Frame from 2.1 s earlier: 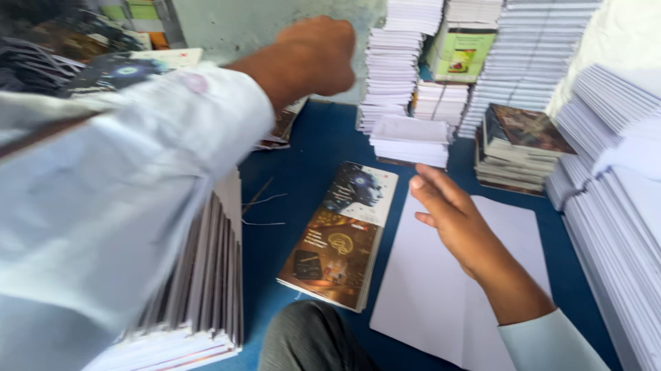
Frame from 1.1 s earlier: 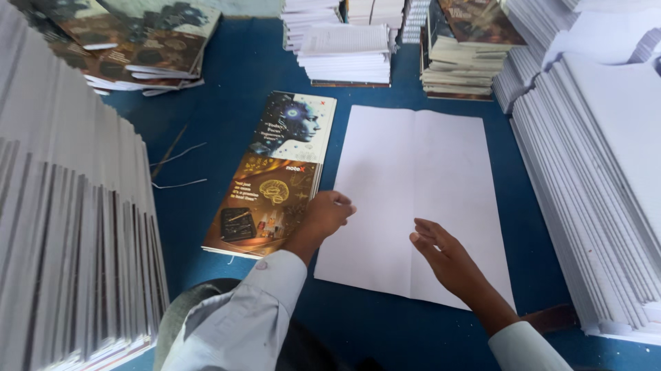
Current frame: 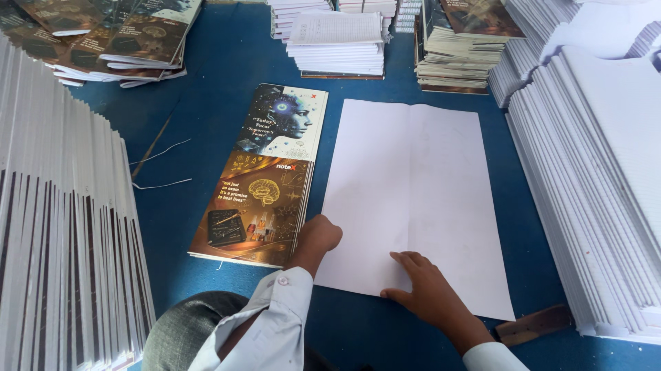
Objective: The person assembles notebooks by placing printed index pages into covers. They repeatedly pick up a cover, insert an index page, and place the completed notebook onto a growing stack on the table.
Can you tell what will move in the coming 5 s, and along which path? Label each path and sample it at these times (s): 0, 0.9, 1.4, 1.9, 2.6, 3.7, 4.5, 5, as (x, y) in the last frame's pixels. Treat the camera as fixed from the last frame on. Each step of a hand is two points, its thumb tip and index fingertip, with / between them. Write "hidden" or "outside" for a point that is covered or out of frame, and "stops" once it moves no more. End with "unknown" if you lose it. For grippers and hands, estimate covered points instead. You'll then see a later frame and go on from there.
white folded index sheet: (410, 198) (410, 198) (411, 200) (410, 200) (410, 199) (412, 213) stops
folded bundle of ruled pages: (635, 149) (635, 149) (635, 149) (635, 149) (635, 149) (635, 149) (635, 149) (654, 161)
left hand: (331, 232)/(325, 230) (330, 228)/(323, 227) (359, 224)/(354, 231) (368, 222)/(364, 233) (354, 191)/(334, 208) (353, 225)/(344, 219) (341, 219)/(333, 201) (342, 216)/(332, 196)
right hand: (382, 295)/(395, 256) (390, 302)/(393, 260) (374, 297)/(380, 265) (377, 280)/(380, 275) (393, 271)/(396, 274) (499, 214)/(504, 205) (639, 222)/(659, 201) (642, 230)/outside

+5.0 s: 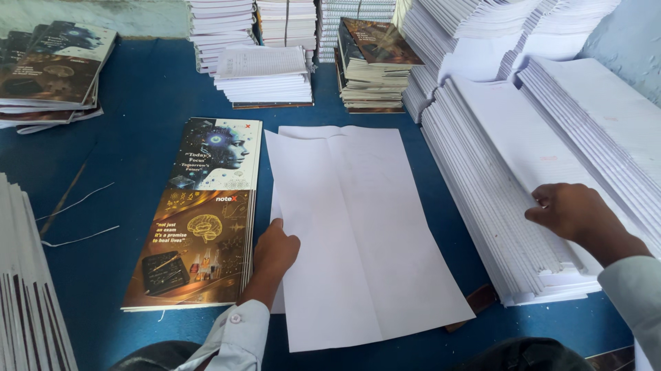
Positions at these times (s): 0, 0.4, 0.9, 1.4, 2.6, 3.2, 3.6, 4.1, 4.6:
white folded index sheet: (356, 229) (352, 226) (350, 225) (352, 226) (332, 227) (329, 230) (325, 230) (324, 231) (317, 227)
folded bundle of ruled pages: (529, 160) (536, 166) (532, 168) (534, 163) (422, 193) (382, 215) (376, 217) stops
left hand: (290, 240)/(278, 221) (285, 233)/(270, 217) (288, 231)/(271, 213) (289, 231)/(271, 212) (282, 220)/(266, 201) (286, 221)/(270, 206) (288, 221)/(273, 205) (290, 221)/(275, 204) (309, 218)/(298, 205)
right hand: (532, 215)/(544, 196) (549, 205)/(575, 208) (551, 208)/(597, 208) (559, 205)/(570, 219) (447, 225)/(448, 219) (406, 246)/(407, 241) (402, 246)/(402, 240) stops

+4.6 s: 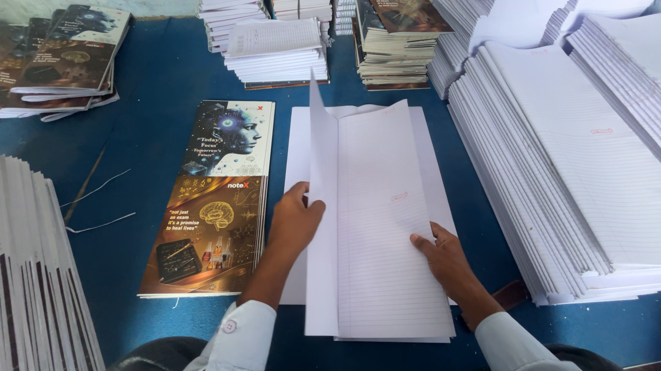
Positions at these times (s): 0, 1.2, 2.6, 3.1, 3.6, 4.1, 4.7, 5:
white folded index sheet: (328, 214) (377, 215) (376, 227) (379, 225) (383, 204) stops
folded bundle of ruled pages: (384, 214) (420, 210) hidden hidden hidden hidden hidden hidden
left hand: (319, 206)/(309, 191) (376, 228)/(371, 222) (332, 231)/(335, 236) (334, 226)/(337, 229) (331, 187)/(341, 190) (336, 187)/(347, 188) (340, 191)/(350, 192) (340, 191)/(350, 193)
right hand: (414, 237)/(418, 231) (411, 246)/(414, 244) (404, 241)/(399, 254) (404, 238)/(403, 231) (413, 224)/(407, 212) (416, 226)/(410, 213) stops

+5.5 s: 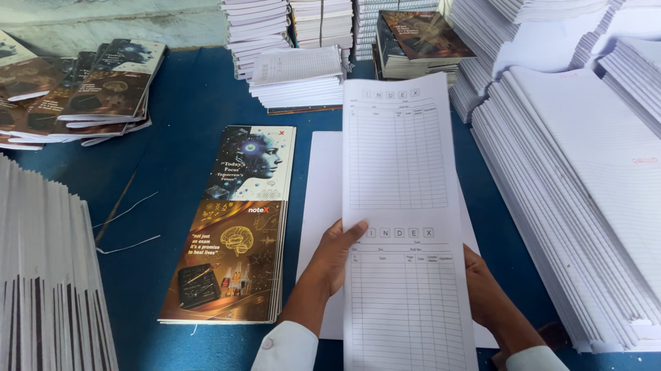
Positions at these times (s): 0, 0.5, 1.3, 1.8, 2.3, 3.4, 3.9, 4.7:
white folded index sheet: (403, 233) (385, 260) (384, 255) (399, 245) stops
left hand: (368, 222)/(370, 219) (351, 253)/(351, 252) (350, 248)/(350, 250) (355, 256)/(361, 262) (363, 272)/(361, 270) (338, 250)/(332, 251) (285, 263)/(246, 233) (282, 241)/(280, 241)
right hand: (432, 258)/(428, 248) (420, 260)/(416, 276) (418, 261)/(435, 256) (436, 254)/(440, 251) (425, 265)/(438, 263) (423, 264)/(430, 260) stops

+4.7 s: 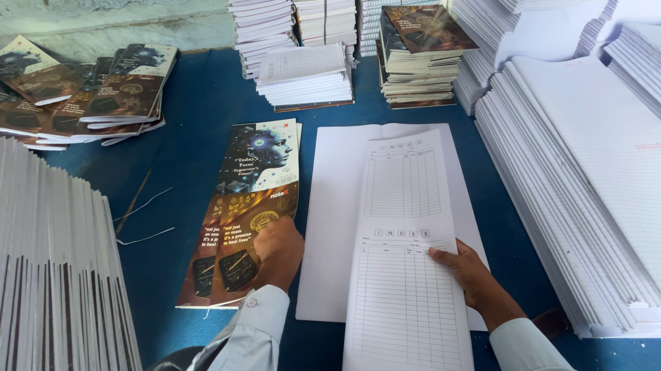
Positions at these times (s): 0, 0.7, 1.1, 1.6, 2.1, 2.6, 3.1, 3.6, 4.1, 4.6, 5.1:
white folded index sheet: (404, 235) (447, 215) (459, 210) (434, 221) (455, 225) (459, 221) (459, 198) (474, 201) hidden hidden hidden
printed noteX notebook cover: (258, 199) (336, 197) (340, 199) (357, 200) (396, 211) (395, 213) (391, 202) (406, 206) (408, 199) (408, 196) (412, 195)
left hand: (289, 231)/(287, 232) (346, 236)/(346, 235) (365, 238)/(355, 244) (389, 237)/(378, 243) (430, 263)/(416, 270) (360, 227)/(342, 224) (332, 201)/(343, 196) (344, 201)/(360, 200) (345, 195)/(363, 198) stops
right hand: (430, 250)/(434, 244) (473, 232)/(473, 228) (488, 228)/(488, 223) (458, 236)/(459, 229) (452, 242)/(451, 238) (449, 240)/(446, 234) (449, 230)/(441, 219) (454, 229)/(445, 215) (457, 230)/(446, 219) (453, 237)/(445, 217) (453, 235)/(444, 226)

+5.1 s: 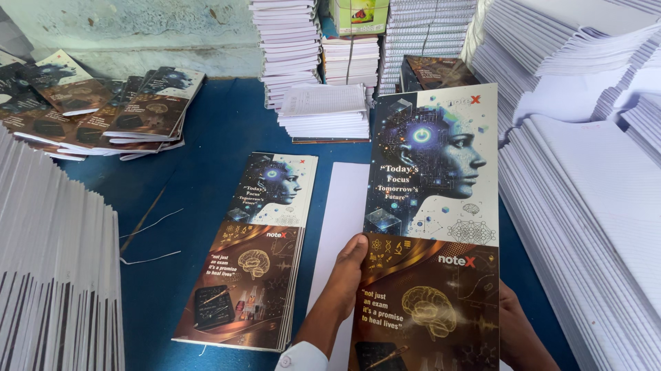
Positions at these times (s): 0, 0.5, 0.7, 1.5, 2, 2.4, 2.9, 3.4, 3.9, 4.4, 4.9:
printed noteX notebook cover: (430, 247) (431, 246) (431, 247) (427, 250) (433, 258) (449, 242) (382, 206) outside outside outside outside
left hand: (363, 236)/(380, 240) (369, 237)/(383, 236) (371, 238)/(385, 237) (381, 249)/(388, 248) (389, 252)/(395, 253) (395, 239)/(393, 223) (322, 129)/(322, 125) outside outside outside outside
right hand: (468, 292)/(458, 280) (470, 292)/(461, 287) (480, 284)/(463, 291) (504, 264)/(483, 251) (470, 274)/(470, 257) (491, 261)/(491, 235) (456, 226)/(435, 208) outside unknown

